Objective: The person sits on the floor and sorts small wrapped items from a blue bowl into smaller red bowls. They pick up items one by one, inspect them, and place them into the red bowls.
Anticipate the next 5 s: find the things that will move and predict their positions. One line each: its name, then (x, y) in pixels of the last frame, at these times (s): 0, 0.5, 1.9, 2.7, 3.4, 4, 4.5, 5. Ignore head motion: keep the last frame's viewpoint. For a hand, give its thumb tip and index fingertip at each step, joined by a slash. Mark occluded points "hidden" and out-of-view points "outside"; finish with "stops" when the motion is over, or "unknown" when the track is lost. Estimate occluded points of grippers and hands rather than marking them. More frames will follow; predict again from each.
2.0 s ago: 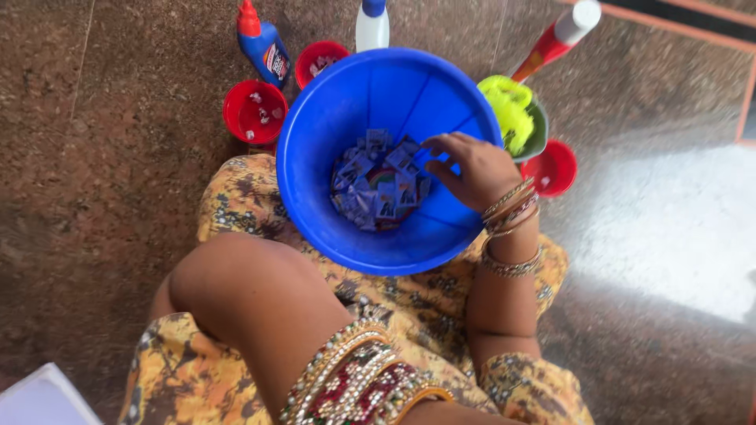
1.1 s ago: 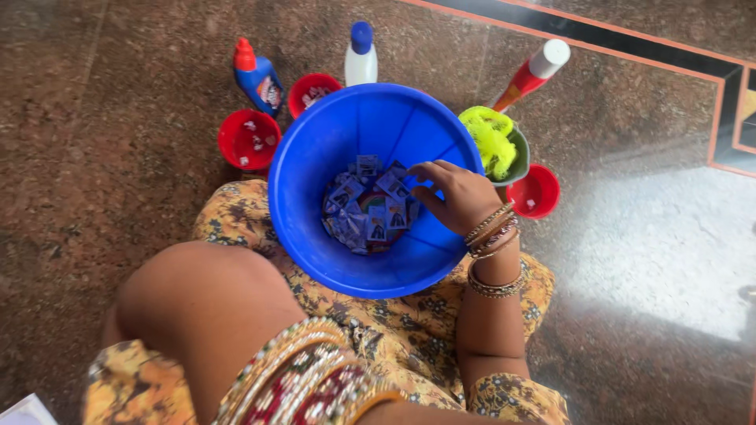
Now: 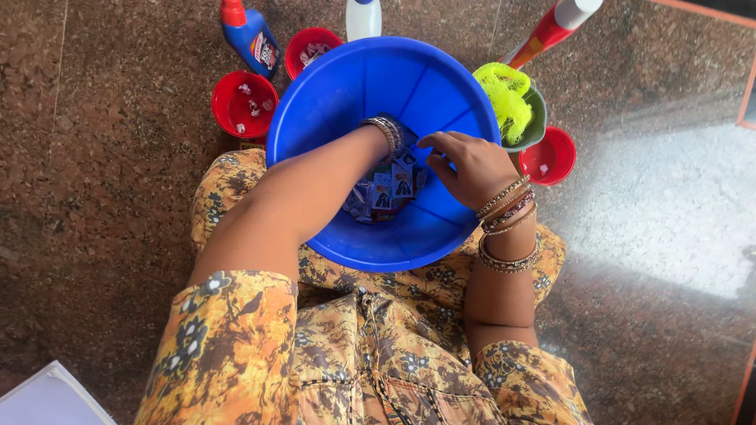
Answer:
blue plastic bucket: (383, 155) (383, 155) (392, 160) (395, 164) (395, 164) (397, 164) stops
left hand: (394, 156)/(396, 150) (407, 154)/(404, 152) (417, 141)/(421, 145) (422, 130)/(421, 132) (432, 132)/(423, 137) (422, 121)/(428, 122) (422, 126)/(421, 132) (406, 103)/(404, 102)
right hand: (430, 161)/(423, 145) (430, 165)/(422, 150) (479, 132)/(491, 77) (444, 150)/(432, 124) (443, 150)/(432, 123) (445, 148)/(436, 127) (445, 144)/(440, 127) (450, 142)/(443, 127)

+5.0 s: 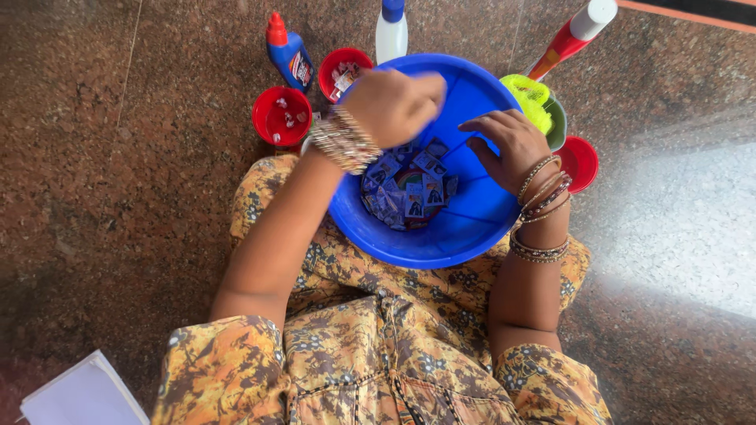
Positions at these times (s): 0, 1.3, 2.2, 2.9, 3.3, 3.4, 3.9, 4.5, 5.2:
white shampoo sachet: hidden hidden hidden hidden (409, 185) (410, 186) (375, 150) (374, 170) (377, 171)
left hand: (427, 103)/(425, 103) (409, 146)/(410, 140) (415, 171)/(409, 169) (444, 152)/(437, 152) (405, 185)/(408, 175) (399, 182)/(400, 174) (353, 160)/(357, 161) (364, 168)/(361, 164) (366, 171)/(365, 168)

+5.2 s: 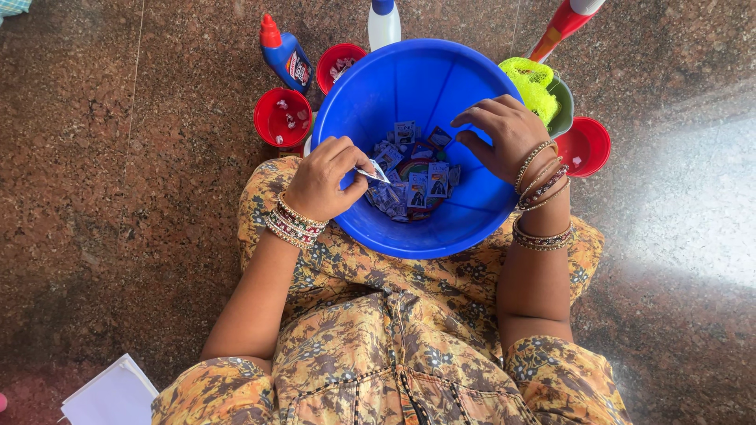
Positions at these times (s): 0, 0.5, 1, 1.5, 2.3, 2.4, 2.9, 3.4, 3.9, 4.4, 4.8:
white shampoo sachet: (372, 172) (370, 172) (357, 168) (347, 163) (269, 126) stops
left hand: (363, 173)/(361, 170) (362, 174)/(360, 170) (354, 169)/(349, 166) (339, 160)/(334, 154) (249, 104)/(245, 93) (255, 103)/(253, 95) (381, 172)/(382, 157) (421, 147)/(422, 136) (414, 168)/(414, 159) (411, 178)/(411, 170) (415, 179)/(415, 171)
right hand: (461, 139)/(458, 125) (462, 134)/(464, 84) (459, 148)/(457, 90) (397, 78)/(405, 41) (381, 25)/(398, 45) stops

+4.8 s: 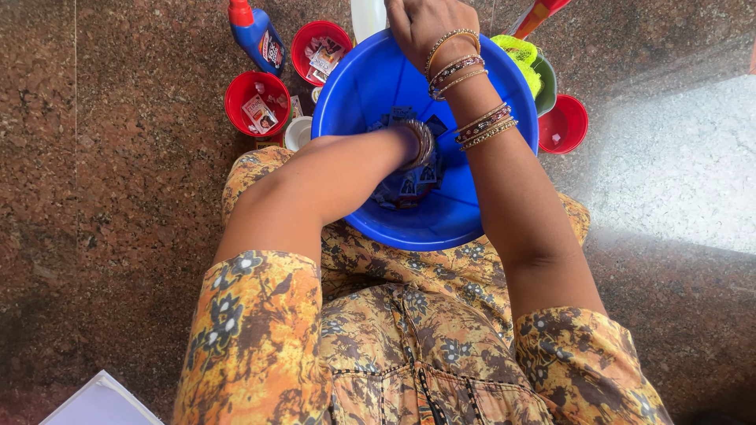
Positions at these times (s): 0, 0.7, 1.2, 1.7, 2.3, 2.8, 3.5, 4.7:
left hand: (417, 161)/(415, 153) (400, 148)/(397, 139) (404, 136)/(401, 128) (401, 148)/(398, 139) (404, 141)/(401, 133) unknown

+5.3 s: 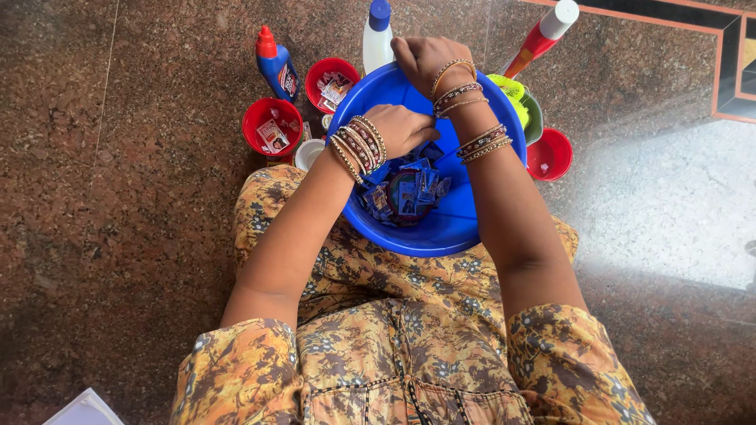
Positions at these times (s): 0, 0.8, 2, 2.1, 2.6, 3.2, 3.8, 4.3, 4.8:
blue plastic bucket: (425, 157) (428, 162) (433, 171) (436, 171) (449, 167) stops
left hand: (434, 133)/(427, 133) (442, 127)/(422, 132) (452, 141)/(431, 146) (460, 216)/(431, 203) (439, 266)/(437, 260) (443, 270)/(437, 257) (441, 275)/(436, 257) (446, 274)/(443, 251) (446, 273)/(444, 251)
right hand: (397, 42)/(405, 58) (419, 65)/(417, 61) (437, 43)/(438, 38) (436, 38)/(437, 35) (398, 51)/(397, 46) (401, 52)/(402, 49) (410, 137)/(406, 134) (410, 178)/(394, 157) (410, 153)/(399, 148)

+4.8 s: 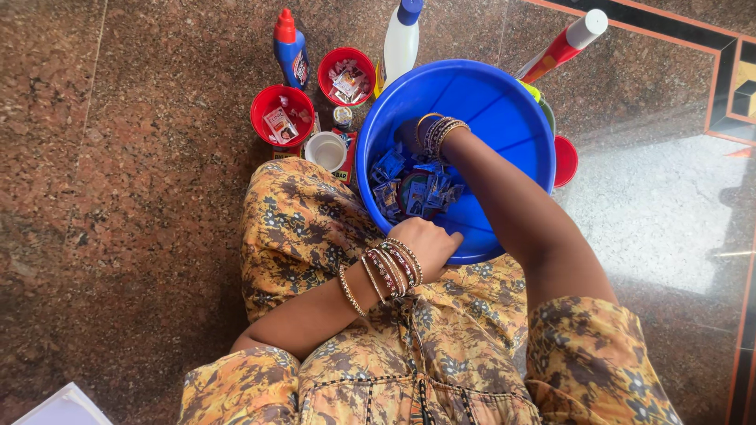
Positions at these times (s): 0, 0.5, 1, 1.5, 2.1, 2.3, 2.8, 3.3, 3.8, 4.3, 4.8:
right hand: (410, 147)/(399, 142) (408, 156)/(394, 145) (420, 159)/(408, 155) (401, 152)/(405, 152) (415, 161)/(407, 157) (417, 163)/(407, 157) (420, 165)/(412, 160) (421, 163)/(414, 156) (418, 158)/(407, 150) (410, 159)/(404, 157) (410, 164)/(395, 156)

